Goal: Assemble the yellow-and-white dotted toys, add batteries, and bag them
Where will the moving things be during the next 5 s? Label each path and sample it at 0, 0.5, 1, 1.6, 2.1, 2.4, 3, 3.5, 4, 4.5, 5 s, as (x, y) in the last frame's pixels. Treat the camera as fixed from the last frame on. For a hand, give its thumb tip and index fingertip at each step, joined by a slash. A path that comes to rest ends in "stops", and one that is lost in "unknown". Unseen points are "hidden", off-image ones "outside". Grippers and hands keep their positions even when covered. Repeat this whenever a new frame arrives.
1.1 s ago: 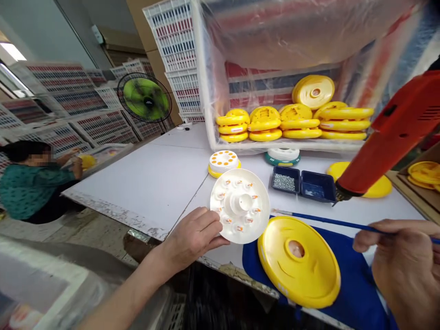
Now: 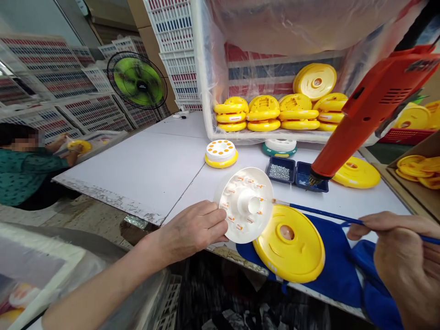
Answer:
white round toy top with orange dots: (245, 204) (243, 205) (250, 213) (259, 235) (261, 257) (246, 228) (242, 224) (247, 219) (236, 212) (298, 228) (295, 234)
thin blue brush: (354, 221) (359, 183) (333, 195) stops
left hand: (229, 233)/(216, 235) (232, 234)/(223, 231) (239, 247)/(230, 241) (223, 211)/(227, 200) (231, 231)/(232, 227) (214, 220)/(224, 208) (207, 221)/(219, 210) (211, 228)/(216, 213) (222, 246)/(214, 219) (277, 242)/(292, 243) (281, 219)/(284, 203)
right hand: (382, 225)/(364, 227) (378, 180)/(368, 184) (365, 209)/(355, 203) (284, 202)/(267, 197) (275, 206)/(258, 196) (281, 209)/(268, 197) (276, 210)/(266, 203) (280, 206)/(275, 202) (334, 224)/(322, 212) (376, 260)/(363, 248) (319, 222)/(314, 206)

